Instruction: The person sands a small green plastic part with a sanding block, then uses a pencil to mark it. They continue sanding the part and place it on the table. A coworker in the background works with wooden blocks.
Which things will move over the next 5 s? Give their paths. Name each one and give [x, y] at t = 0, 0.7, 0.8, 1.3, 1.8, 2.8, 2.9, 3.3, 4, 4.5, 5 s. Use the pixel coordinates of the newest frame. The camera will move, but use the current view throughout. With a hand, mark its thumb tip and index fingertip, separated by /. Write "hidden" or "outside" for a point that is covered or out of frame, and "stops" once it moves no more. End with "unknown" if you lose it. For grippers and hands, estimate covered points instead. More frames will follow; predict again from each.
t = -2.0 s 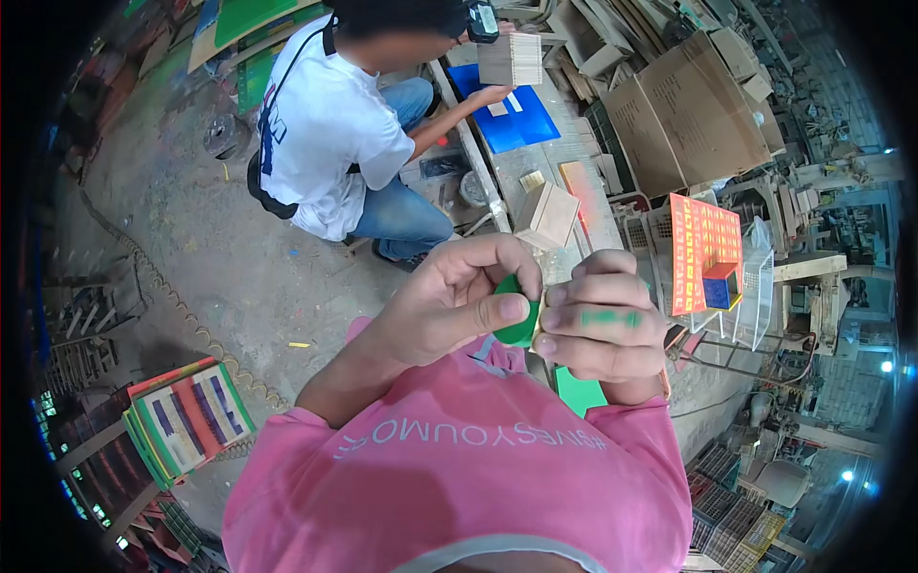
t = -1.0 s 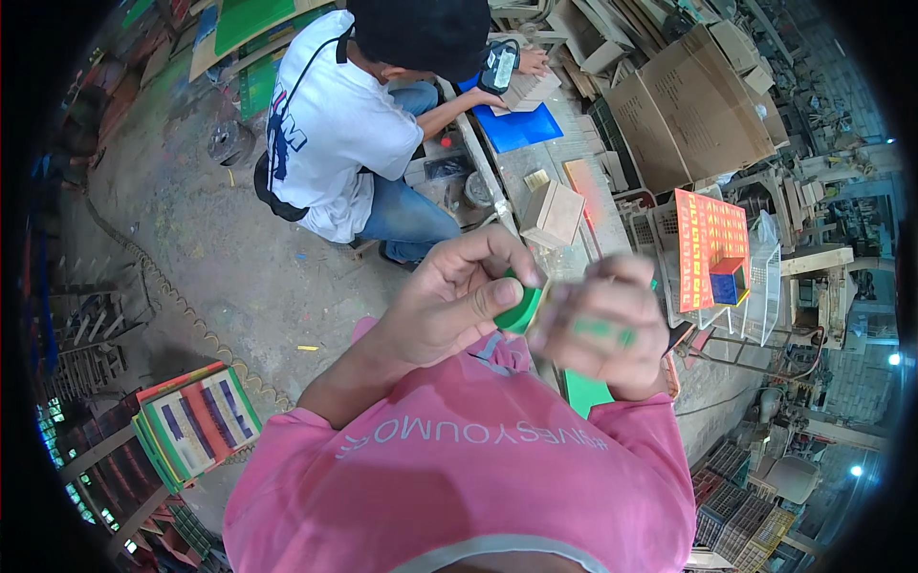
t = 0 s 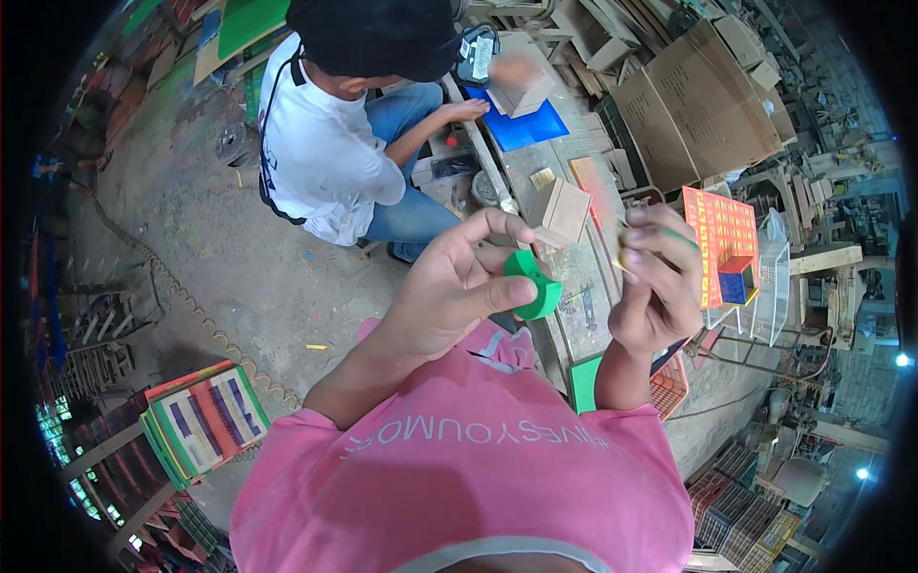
green crescent-shaped block: [535, 288] [533, 275] [535, 282] [547, 274] [532, 275] [523, 264] [521, 270] [521, 282] [559, 283] [640, 326] [670, 356]
folded yellow sandpaper: [621, 261] [610, 293] [614, 294] [569, 296] [558, 285] [593, 267] [571, 268] [577, 269] [606, 281] [672, 327] [686, 364]
left hand: [529, 288]/[530, 240] [547, 323]/[553, 240] [546, 338]/[561, 245] [546, 316]/[557, 231] [532, 310]/[551, 244] [539, 312]/[533, 222] [539, 319]/[541, 232] [538, 323]/[545, 248] [575, 321]/[581, 251] [652, 361]/[659, 291] [670, 383]/[684, 325]
right hand: [613, 262]/[618, 252] [661, 297]/[617, 242] [642, 305]/[626, 238] [558, 302]/[567, 288] [544, 289]/[566, 285] [566, 260]/[592, 257] [542, 263]/[571, 257] [545, 264]/[568, 262] [577, 265]/[601, 268] [648, 311]/[669, 312] [671, 361]/[685, 355]

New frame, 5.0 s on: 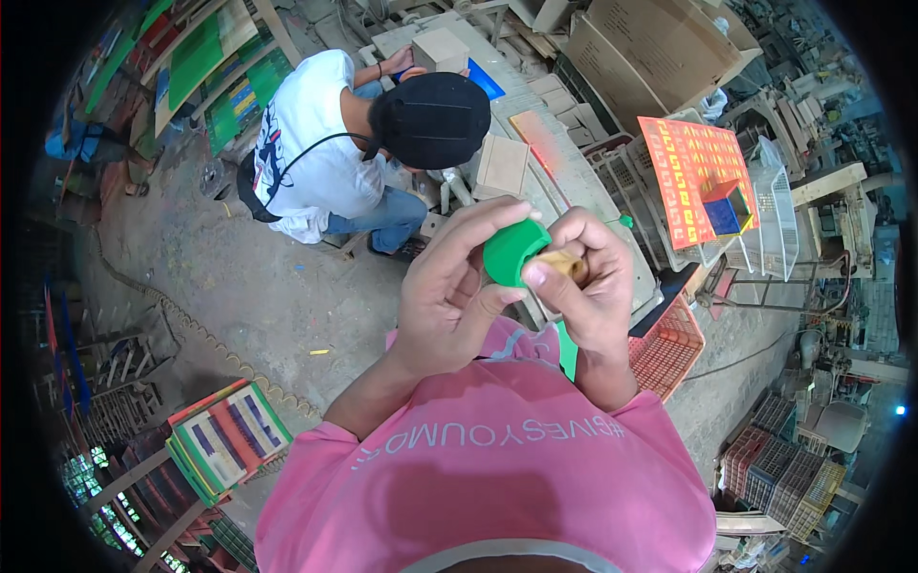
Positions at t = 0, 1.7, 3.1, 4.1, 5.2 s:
green crescent-shaped block: [512, 252] [568, 288] [569, 278] [547, 288] [556, 292]
folded yellow sandpaper: [561, 265] [599, 298] [642, 271] [609, 279] [620, 273]
left hand: [527, 290]/[520, 207] [568, 320]/[561, 242] [576, 318]/[562, 233] [558, 326]/[536, 244] [564, 328]/[549, 246]
right hand: [530, 263]/[558, 254] [576, 312]/[584, 298] [605, 263]/[633, 263] [565, 264]/[602, 263] [589, 276]/[616, 264]

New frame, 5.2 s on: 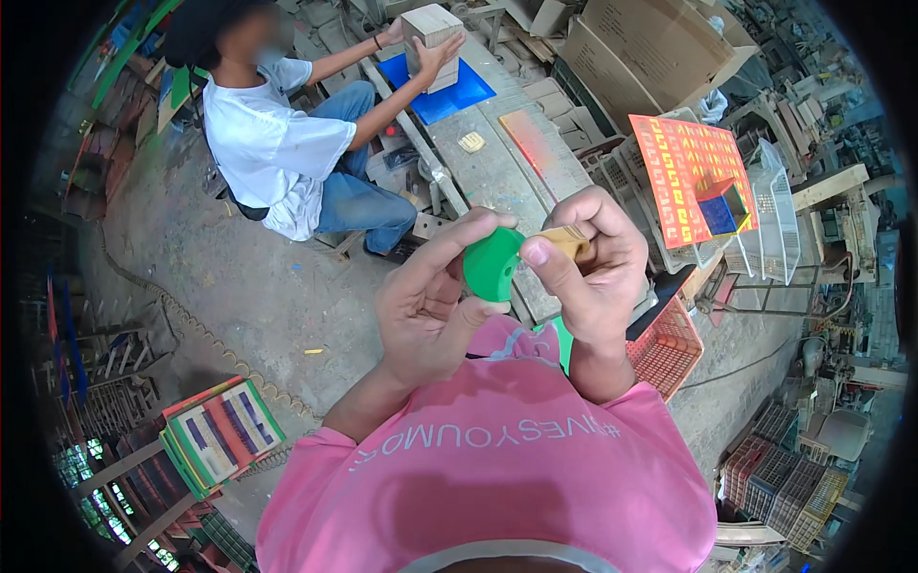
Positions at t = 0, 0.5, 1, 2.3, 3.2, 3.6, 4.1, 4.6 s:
green crescent-shaped block: [492, 264] [501, 273] [510, 272] [514, 230] [506, 222] [504, 224] [516, 228] [509, 246]
folded yellow sandpaper: [562, 242] [584, 253] [608, 266] [567, 235] [567, 249] [585, 251] [591, 254] [580, 259]
left hand: [503, 303]/[481, 215] [504, 309]/[497, 231] [511, 315]/[496, 225] [524, 271]/[513, 187] [512, 263]/[495, 176] [507, 266]/[488, 178] [511, 277]/[514, 220] [535, 300]/[514, 239]
right hand: [526, 246]/[557, 233] [547, 265]/[575, 247] [563, 265]/[597, 253] [535, 231]/[568, 225] [534, 250]/[565, 240] [548, 250]/[581, 242] [559, 257]/[588, 247] [541, 252]/[574, 245]

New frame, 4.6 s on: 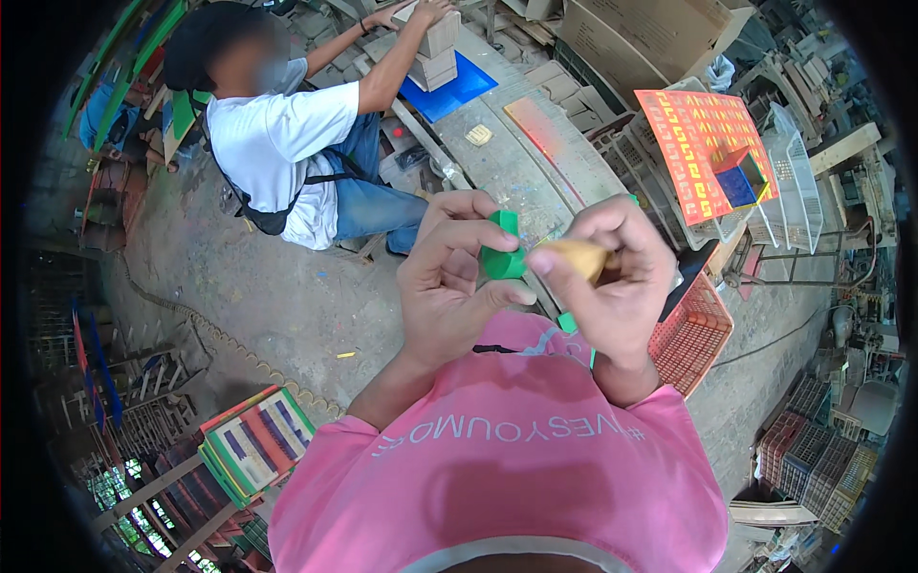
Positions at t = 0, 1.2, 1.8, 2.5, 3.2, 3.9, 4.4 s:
green crescent-shaped block: [502, 251] [488, 252] [492, 255] [478, 272] [487, 289] stops
folded yellow sandpaper: [575, 258] [589, 240] [609, 218] [519, 307] [533, 335] [543, 344] [547, 336]
left hand: [533, 303]/[506, 242] [460, 282]/[483, 221] [483, 286]/[493, 220] [475, 306]/[485, 237] [487, 323]/[486, 256] [502, 317]/[495, 272] [500, 316]/[499, 264]
right hand: [534, 254]/[568, 243] [555, 262]/[599, 200] [591, 244]/[595, 187] [536, 318]/[518, 283] [549, 344]/[529, 314] [561, 332]/[544, 311] [547, 345]/[538, 323]

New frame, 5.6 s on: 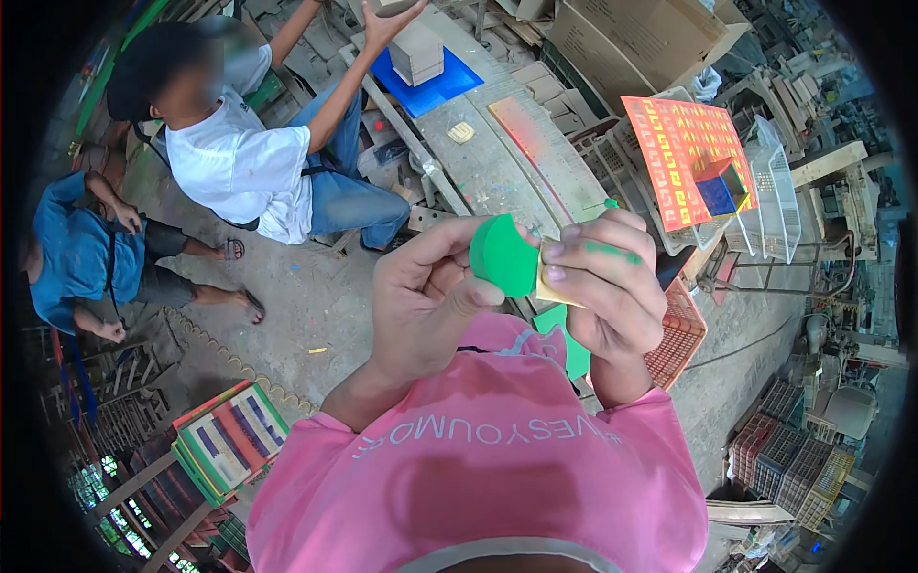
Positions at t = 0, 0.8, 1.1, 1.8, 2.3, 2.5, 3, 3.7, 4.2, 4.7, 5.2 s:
green crescent-shaped block: [503, 255] [512, 241] [523, 231] [581, 188] [536, 200] [548, 203] [556, 185] [562, 167] [623, 196] [700, 248] [728, 237]
folded yellow sandpaper: [549, 286] [550, 267] [556, 261] [616, 229] [574, 237] [586, 255] [589, 239] [578, 219] [625, 250] [710, 289] [720, 262]
left hand: [498, 287]/[502, 222] [510, 275]/[510, 210] [518, 265]/[519, 202] [584, 219]/[586, 172] [548, 237]/[545, 191] [562, 242]/[560, 194] [566, 218]/[564, 175] [564, 194]/[567, 157] [624, 217]/[620, 175] [697, 258]/[696, 230] [726, 243]/[726, 233]
right hand: [550, 296]/[545, 271] [556, 291]/[548, 256] [568, 298]/[558, 250] [614, 229]/[618, 206] [579, 235]/[574, 219] [591, 243]/[583, 232] [590, 228]/[590, 213] [591, 220]/[591, 198] [644, 259]/[647, 228] [706, 301]/[722, 281] [718, 281]/[736, 254]

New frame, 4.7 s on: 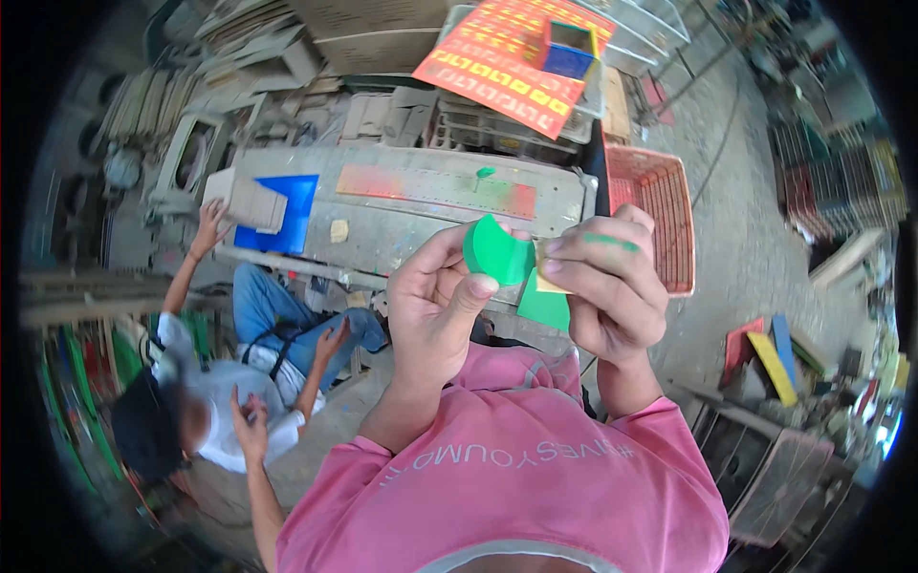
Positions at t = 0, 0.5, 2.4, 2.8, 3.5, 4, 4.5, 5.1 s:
green crescent-shaped block: [498, 251] [539, 178] [644, 229] [651, 236] [660, 234] stops
folded yellow sandpaper: [548, 275] [547, 222] [648, 272] [665, 240] [671, 238] [673, 234] [671, 239] [672, 246]
left hand: [490, 281]/[488, 224] [531, 203]/[542, 165] [653, 257]/[644, 213] [652, 260]/[646, 214] [663, 259]/[658, 212] [666, 258]/[663, 217] stops
right hand: [561, 281]/[549, 263] [568, 236]/[558, 194] [661, 285]/[667, 250] [664, 272]/[672, 236] [670, 261]/[676, 227] [671, 268]/[680, 229] [669, 271]/[677, 233] [678, 255]/[686, 223]

